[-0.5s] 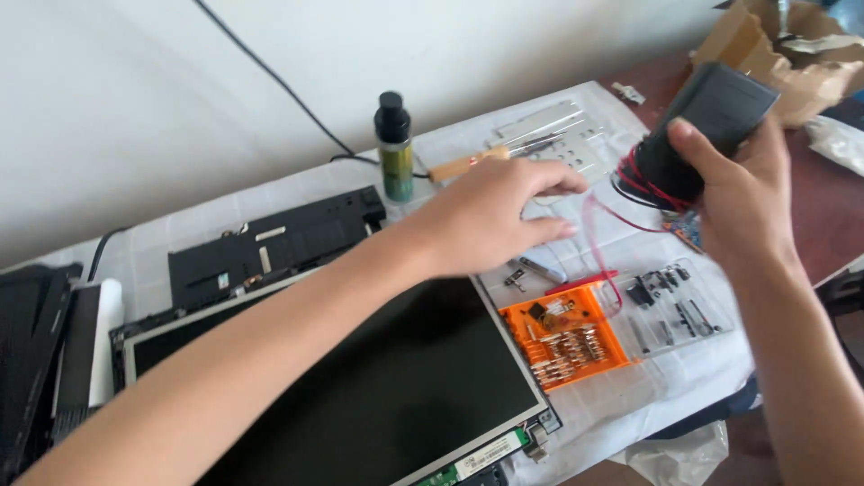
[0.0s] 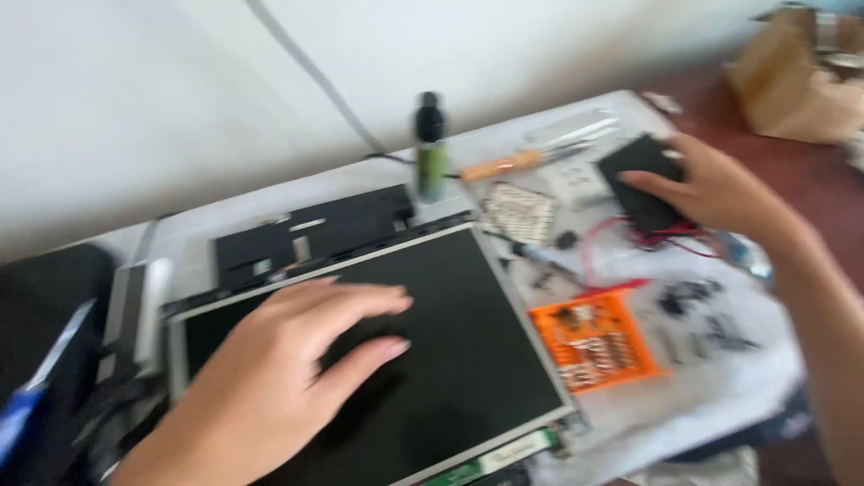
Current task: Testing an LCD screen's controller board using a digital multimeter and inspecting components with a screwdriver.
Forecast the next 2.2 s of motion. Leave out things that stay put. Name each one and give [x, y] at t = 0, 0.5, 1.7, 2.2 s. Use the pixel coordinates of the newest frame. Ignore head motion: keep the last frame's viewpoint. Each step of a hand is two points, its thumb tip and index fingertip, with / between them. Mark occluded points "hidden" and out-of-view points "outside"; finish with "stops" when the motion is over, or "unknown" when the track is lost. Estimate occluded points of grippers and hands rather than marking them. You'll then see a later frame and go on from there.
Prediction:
black multimeter with red leads: [647, 185] [636, 201] stops
blue and white handled screwdriver: [30, 392] [30, 392] outside [232, 460]
left hand: [398, 347]/[404, 306] [274, 363]/[261, 306] outside [247, 462]/[252, 420]
right hand: [627, 178]/[649, 154] [631, 180]/[654, 151] [540, 420]/[515, 398] outside

